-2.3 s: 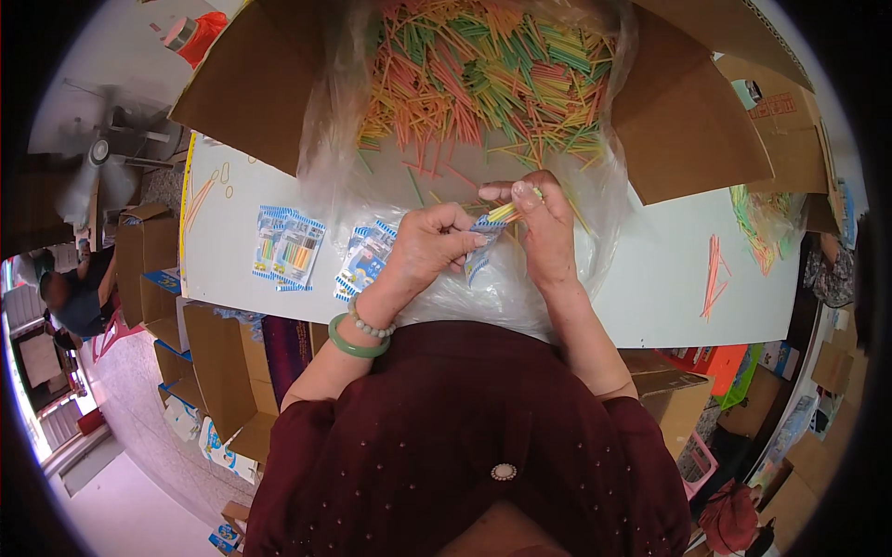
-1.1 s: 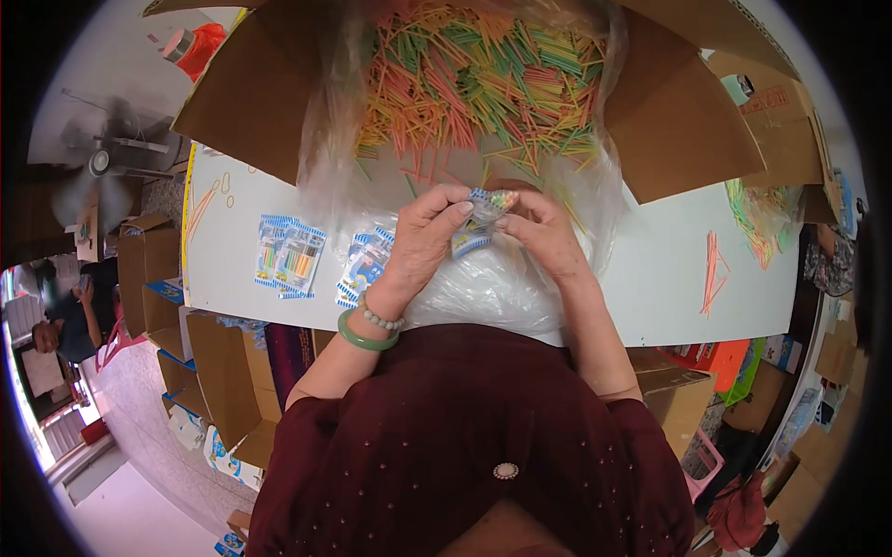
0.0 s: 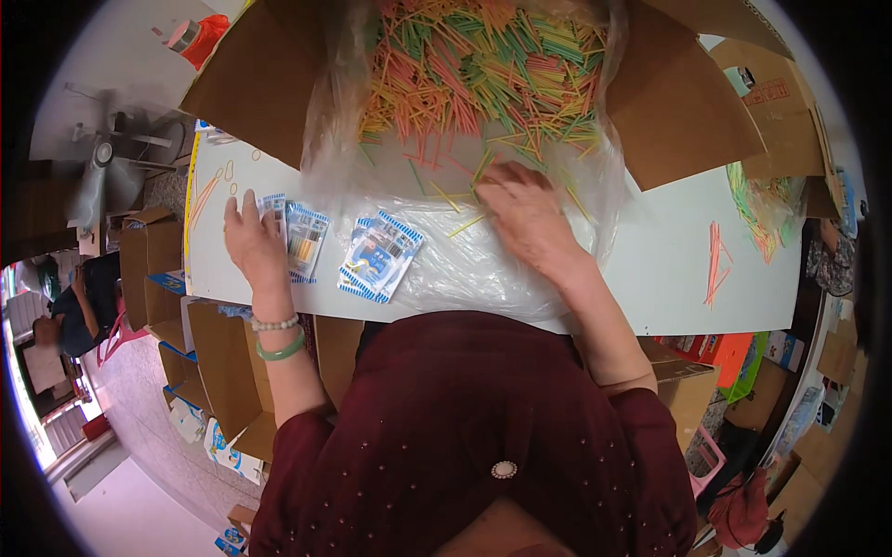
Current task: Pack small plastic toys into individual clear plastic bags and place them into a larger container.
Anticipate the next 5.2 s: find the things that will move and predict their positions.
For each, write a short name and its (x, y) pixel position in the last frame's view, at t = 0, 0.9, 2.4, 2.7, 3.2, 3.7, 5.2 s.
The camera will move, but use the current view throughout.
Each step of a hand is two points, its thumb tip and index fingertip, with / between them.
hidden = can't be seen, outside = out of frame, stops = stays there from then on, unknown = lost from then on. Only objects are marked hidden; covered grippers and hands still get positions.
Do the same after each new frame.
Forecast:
bunch of mostly pink sticks: hidden hidden (492, 138) (491, 176) (476, 159) (491, 158) (476, 189)
left hand: (270, 209)/(263, 198) (486, 291)/(494, 281) (486, 289)/(493, 281) (491, 287)/(493, 280) (490, 271)/(490, 266) (507, 261)/(504, 258) (480, 259)/(482, 250)
right hand: (496, 212)/(485, 184) (468, 208)/(462, 171) (501, 137)/(512, 139) (501, 178)/(506, 173) (488, 164)/(491, 153) (492, 162)/(513, 152) (493, 193)/(495, 181)

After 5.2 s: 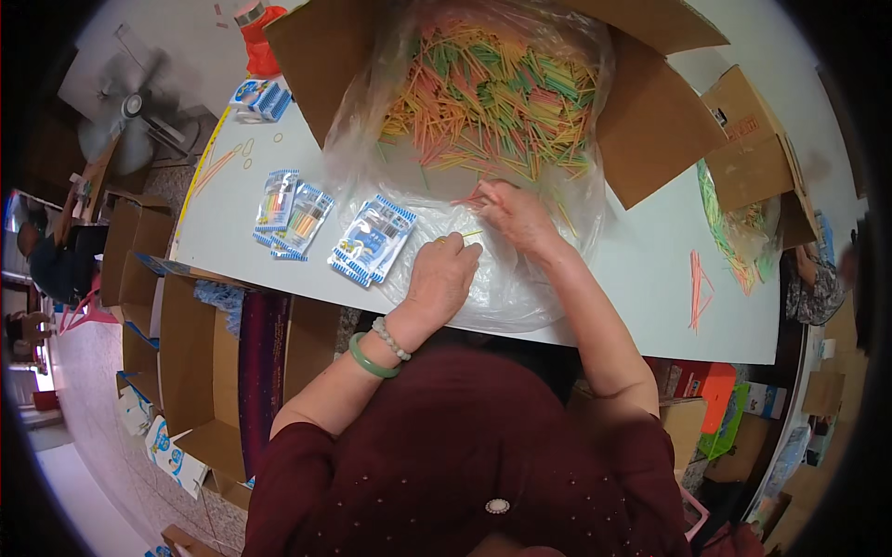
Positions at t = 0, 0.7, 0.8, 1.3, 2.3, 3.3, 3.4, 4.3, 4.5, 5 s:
blue-edged clear toy packet: hidden hidden hidden hidden (370, 235) (426, 236) (427, 235) (453, 247) (464, 250) (466, 260)
bunch of mostly pink sticks: (474, 201) (488, 197) (502, 192) (499, 202) (481, 201) hidden hidden (480, 210) (486, 218) (496, 238)
left hand: (471, 265)/(474, 255) (470, 266)/(465, 264) (468, 269)/(462, 269) (488, 207)/(486, 178) (356, 224)/(345, 227) (423, 236)/(423, 240) (425, 238)/(424, 241) (449, 248)/(438, 254) (459, 258)/(448, 261) (462, 265)/(457, 267)
right hand: (489, 205)/(491, 196) (488, 192)/(490, 192) (502, 182)/(504, 182) (479, 208)/(482, 198) (478, 204)/(475, 201) (443, 236)/(443, 232) (444, 236)/(445, 234) (496, 177)/(493, 182) (493, 189)/(492, 196) (511, 204)/(505, 216)

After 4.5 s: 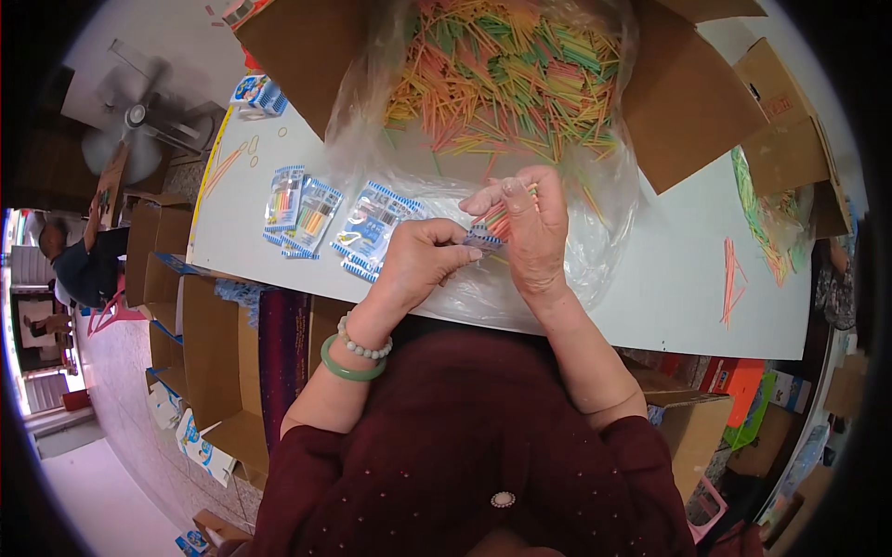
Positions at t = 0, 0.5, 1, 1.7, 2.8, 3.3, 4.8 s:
blue-edged clear toy packet: (481, 244) (484, 255) (490, 260) (493, 250) (482, 231) (473, 231) (295, 206)
bunch of mostly pink sticks: (502, 213) (514, 233) (511, 236) (502, 242) hidden hidden hidden
left hand: (477, 253)/(465, 256) (480, 261)/(474, 262) (482, 269)/(482, 267) (485, 260)/(487, 257) (463, 245)/(468, 226) (469, 242)/(471, 239) (304, 211)/(288, 193)
right hand: (507, 181)/(507, 187) (529, 195)/(524, 207) (528, 194)/(522, 206) (517, 206)/(512, 220) (499, 242)/(493, 227) (472, 243)/(468, 238) (531, 247)/(529, 247)

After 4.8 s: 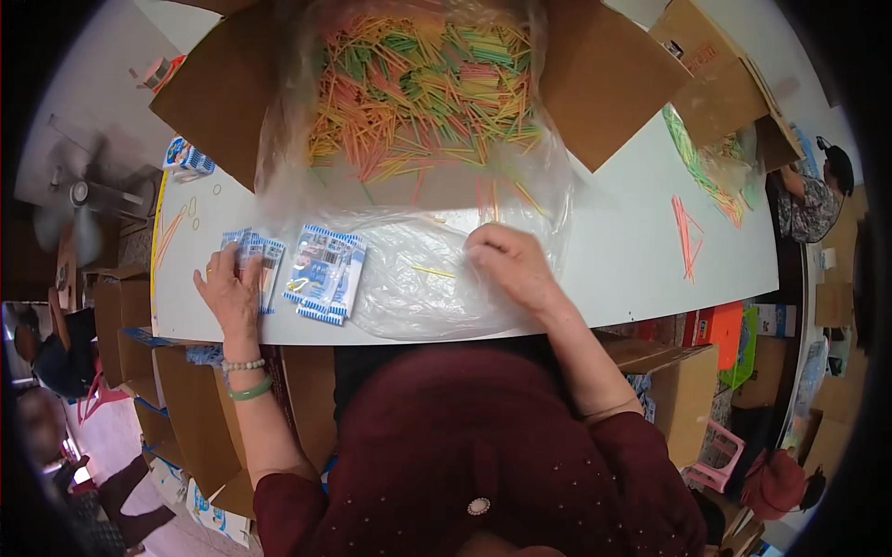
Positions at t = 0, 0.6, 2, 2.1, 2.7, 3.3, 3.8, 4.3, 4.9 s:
large clear plastic liner bag: (432, 272) (457, 249) (448, 193) (454, 199) (444, 235) (426, 254) (452, 255) stops
bunch of green and yellow sticks: hidden hidden hidden hidden hidden hidden (469, 114) (484, 148) (456, 187)
left hand: (253, 261)/(235, 246) (473, 313)/(478, 273) (442, 183)/(446, 159) (447, 188)/(452, 166) (496, 267)/(509, 248) (503, 320)/(513, 282) unknown
right hand: (477, 253)/(475, 253) (527, 218)/(536, 203) (494, 184)/(506, 160) (460, 196)/(466, 171) (522, 235)/(515, 209) (446, 174)/(451, 122) (463, 133)/(463, 127) (483, 157)/(475, 140) (454, 200)/(456, 187)

